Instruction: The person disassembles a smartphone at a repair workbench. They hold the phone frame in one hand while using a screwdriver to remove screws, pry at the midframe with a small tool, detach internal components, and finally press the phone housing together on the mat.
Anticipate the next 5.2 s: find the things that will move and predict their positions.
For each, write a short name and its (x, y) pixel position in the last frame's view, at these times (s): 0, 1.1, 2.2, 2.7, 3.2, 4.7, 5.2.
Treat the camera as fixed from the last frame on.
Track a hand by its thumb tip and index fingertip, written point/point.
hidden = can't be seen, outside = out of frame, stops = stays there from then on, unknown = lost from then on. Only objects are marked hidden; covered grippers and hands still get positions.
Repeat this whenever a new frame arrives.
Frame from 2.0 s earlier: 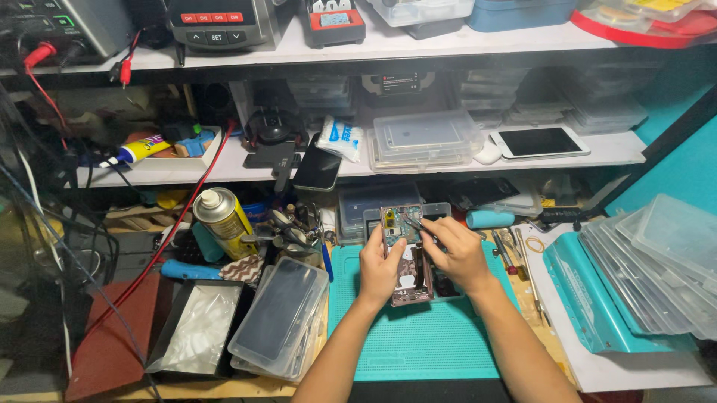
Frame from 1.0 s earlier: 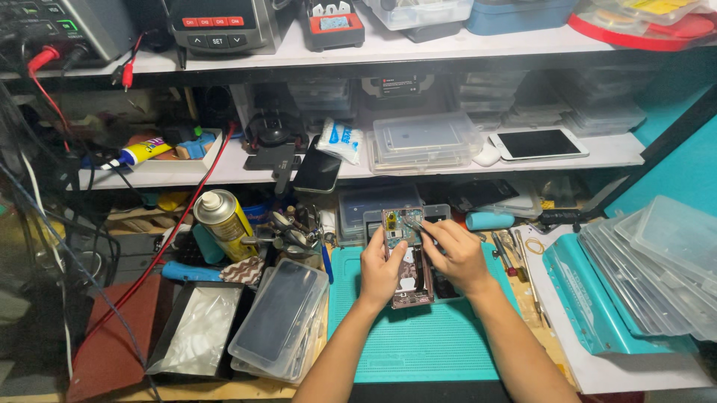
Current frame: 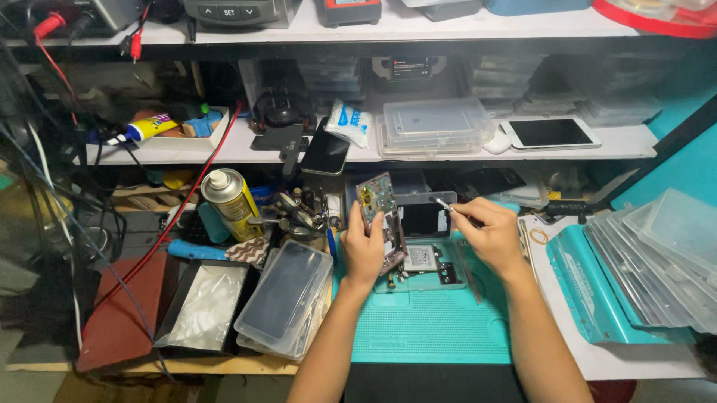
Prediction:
bronze smartphone frame with screen: (381, 224) (379, 238) (386, 241) (388, 254) (384, 260) (388, 256) (350, 229)
metal tweezers: (453, 209) (461, 237) (413, 220) (419, 223) (419, 225) (409, 235) (462, 235)
green phone motherboard: (376, 196) (372, 208) (388, 215) (394, 228) (392, 232) (394, 233) (448, 237)
left hand: (380, 213)/(365, 200) (374, 224)/(370, 209) (386, 233)/(380, 221) (387, 246)/(382, 227) (386, 253)/(382, 227) (387, 246)/(383, 223) (347, 226)/(334, 207)
right hand: (455, 216)/(453, 209) (459, 243)/(459, 234) (414, 222)/(413, 213) (422, 224)/(420, 219) (420, 223)/(420, 224) (402, 257)/(398, 225) (445, 259)/(450, 228)

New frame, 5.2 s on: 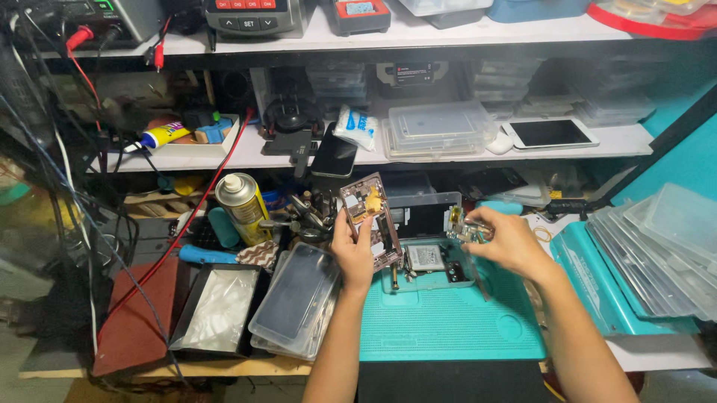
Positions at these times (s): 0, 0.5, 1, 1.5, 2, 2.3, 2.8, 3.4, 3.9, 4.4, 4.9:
bronze smartphone frame with screen: (372, 222) (372, 224) (388, 228) (387, 230) (385, 230) (380, 232) (376, 236) (372, 238) (371, 238) (368, 236) (356, 230)
metal tweezers: (479, 226) (445, 248) (432, 258) (442, 262) (437, 256) (434, 255) (442, 268) (435, 252) (444, 256) (431, 256) (401, 258)
green phone motherboard: (466, 228) (438, 254) (430, 263) hidden hidden hidden hidden hidden hidden hidden hidden
left hand: (369, 219)/(356, 202) (372, 223)/(358, 207) (386, 226)/(374, 208) (385, 227)/(374, 210) (383, 226)/(371, 209) (379, 228)/(367, 210) (374, 231)/(362, 216) (370, 232)/(358, 216) (370, 233)/(360, 220) (367, 231)/(358, 218) (356, 233)/(341, 224)
right hand: (464, 249)/(467, 220) (441, 267)/(436, 243) (441, 272)/(424, 251) (453, 272)/(443, 254) (451, 275)/(428, 255) (451, 276)/(433, 259) (442, 283)/(438, 274) (436, 264)/(429, 239) (454, 276)/(452, 254) (436, 279)/(436, 245) (390, 265)/(411, 264)

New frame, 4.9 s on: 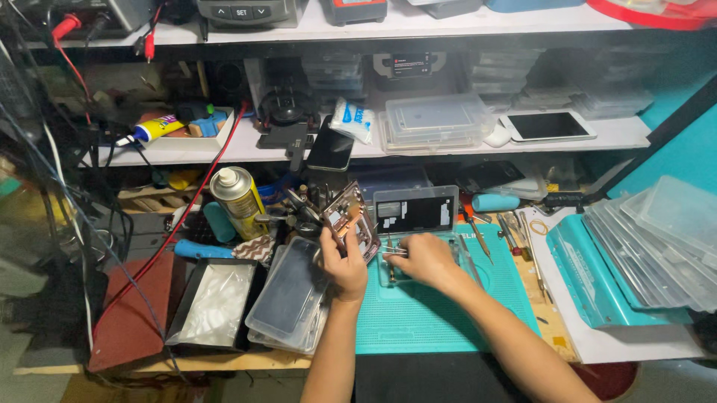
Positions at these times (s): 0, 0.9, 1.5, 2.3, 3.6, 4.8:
bronze smartphone frame with screen: (351, 224) (368, 224) (359, 224) stops
metal tweezers: (397, 252) (475, 230) (417, 246) (408, 250) (443, 247) (413, 246)
green phone motherboard: hidden (477, 232) hidden hidden (439, 261) hidden
left hand: (351, 227)/(336, 218) (367, 227)/(352, 215) (360, 228)/(343, 217) stops
right hand: (386, 259)/(407, 257) (465, 245)/(475, 228) (429, 271)/(420, 239) (425, 272)/(422, 247) (453, 276)/(435, 242) (423, 279)/(421, 244)

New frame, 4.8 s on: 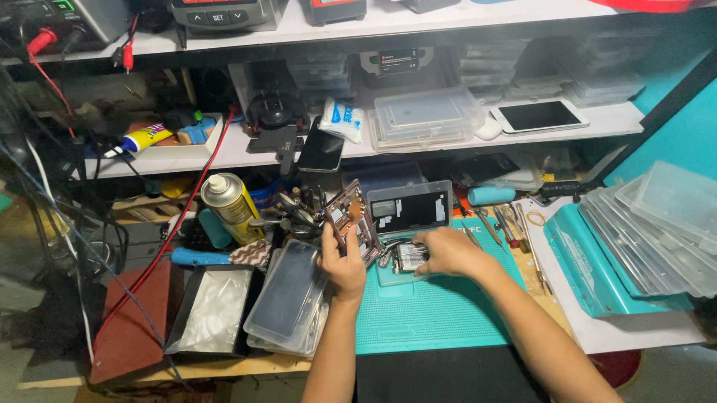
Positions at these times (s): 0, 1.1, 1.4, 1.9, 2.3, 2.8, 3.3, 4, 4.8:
bronze smartphone frame with screen: (353, 223) (367, 226) (407, 224) (415, 211) (379, 209) (402, 213) (397, 217) (380, 213) (376, 213)
metal tweezers: (408, 243) (430, 217) (459, 199) (454, 205) (452, 215) (474, 236) (467, 227) (472, 225) (461, 226)
left hand: (353, 228)/(335, 214) (367, 222)/(351, 206) (400, 212)/(394, 191) (411, 208)/(405, 194) (372, 211)/(367, 198) (398, 216)/(407, 211) (396, 217)/(407, 212) (391, 221)/(386, 218) (382, 220)/(380, 213)
right hand: (419, 276)/(416, 240) (421, 221)/(417, 218) (440, 198)/(437, 192) (440, 217)/(442, 203) (429, 223)/(424, 217) (437, 234)/(431, 229) (432, 226)/(427, 226) (439, 223)/(436, 226) (432, 227)/(431, 230)

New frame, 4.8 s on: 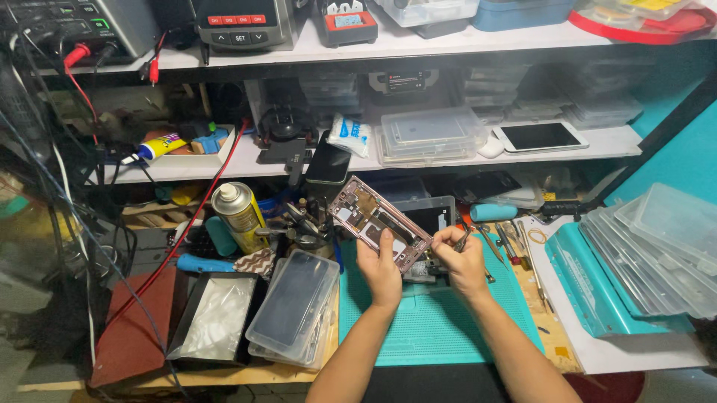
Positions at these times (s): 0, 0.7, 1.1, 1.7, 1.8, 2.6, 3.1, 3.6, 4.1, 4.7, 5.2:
bronze smartphone frame with screen: (380, 225) (390, 222) (402, 223) (376, 220) (360, 219) (335, 223) (392, 219) (434, 234) (401, 224) (411, 223) (401, 259)
metal tweezers: (463, 241) (464, 229) (462, 228) (464, 230) (459, 235) (475, 273) (481, 230) (468, 229) (436, 234) (450, 230) (432, 253)
thin bronze stylus pen: hidden hidden hidden hidden (424, 237) (435, 281) (425, 286) stops
left hand: (386, 232)/(384, 226) (399, 233)/(394, 221) (407, 235)/(405, 222) (386, 229)/(379, 220) (373, 228)/(366, 220) (346, 232)/(335, 225) (390, 229)/(391, 220) (407, 232)/(411, 226) (415, 239)/(413, 218) (358, 222)/(370, 209) (352, 220)/(360, 213)
right hand: (435, 241)/(434, 243) (432, 232)/(426, 228) (438, 237)/(434, 236) (436, 235)/(429, 234) (430, 239)/(423, 240) (465, 279)/(463, 268) (460, 231)/(454, 226) (439, 234)/(437, 232) (409, 245)/(413, 219) (423, 254)/(429, 224) (423, 285)/(421, 253)

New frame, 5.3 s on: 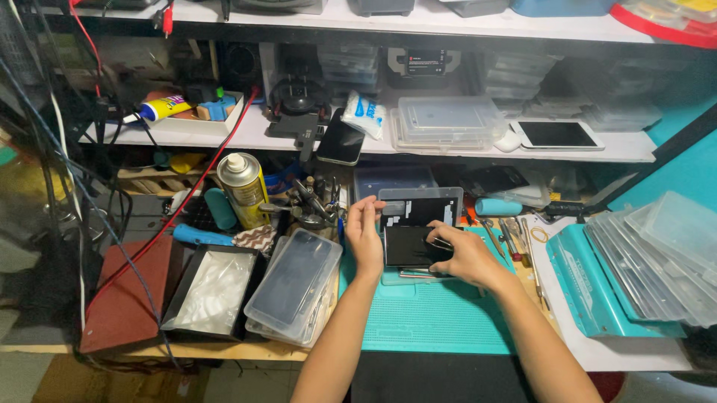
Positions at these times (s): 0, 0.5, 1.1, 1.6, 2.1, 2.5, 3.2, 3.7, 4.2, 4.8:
bronze smartphone frame with screen: (419, 246) (420, 255) (456, 256) (474, 256) (478, 257) (478, 257) hidden hidden hidden hidden
metal tweezers: (444, 243) (439, 252) (489, 234) (482, 248) (484, 203) (488, 227) (466, 239) (495, 217) (538, 212) (481, 244)
bronze phone back cover with black inner side: (419, 212) (419, 212) (419, 212) (419, 212) (500, 206) (493, 232) (461, 251) (468, 259) stops
clear hinged plastic parts case: (422, 235) (422, 235) (422, 235) (422, 235) (422, 235) (422, 235) (422, 235) (426, 235) (427, 254) (426, 258)
left hand: (367, 202)/(376, 196) (373, 201)/(380, 197) (430, 279)/(425, 250) (432, 263)/(436, 243) (431, 216)/(430, 196) (432, 252)/(432, 248) (427, 272)/(419, 241) (420, 229)/(404, 195) (453, 233)/(435, 236) (449, 292)/(436, 271)
right hand: (433, 274)/(432, 242) (438, 280)/(428, 245) (480, 239)/(480, 230) (474, 256)/(476, 243) (477, 211)/(482, 191) (478, 255)/(473, 225) (471, 272)/(455, 234) (478, 224)/(483, 202) (512, 205)/(509, 199) (466, 264)/(472, 253)

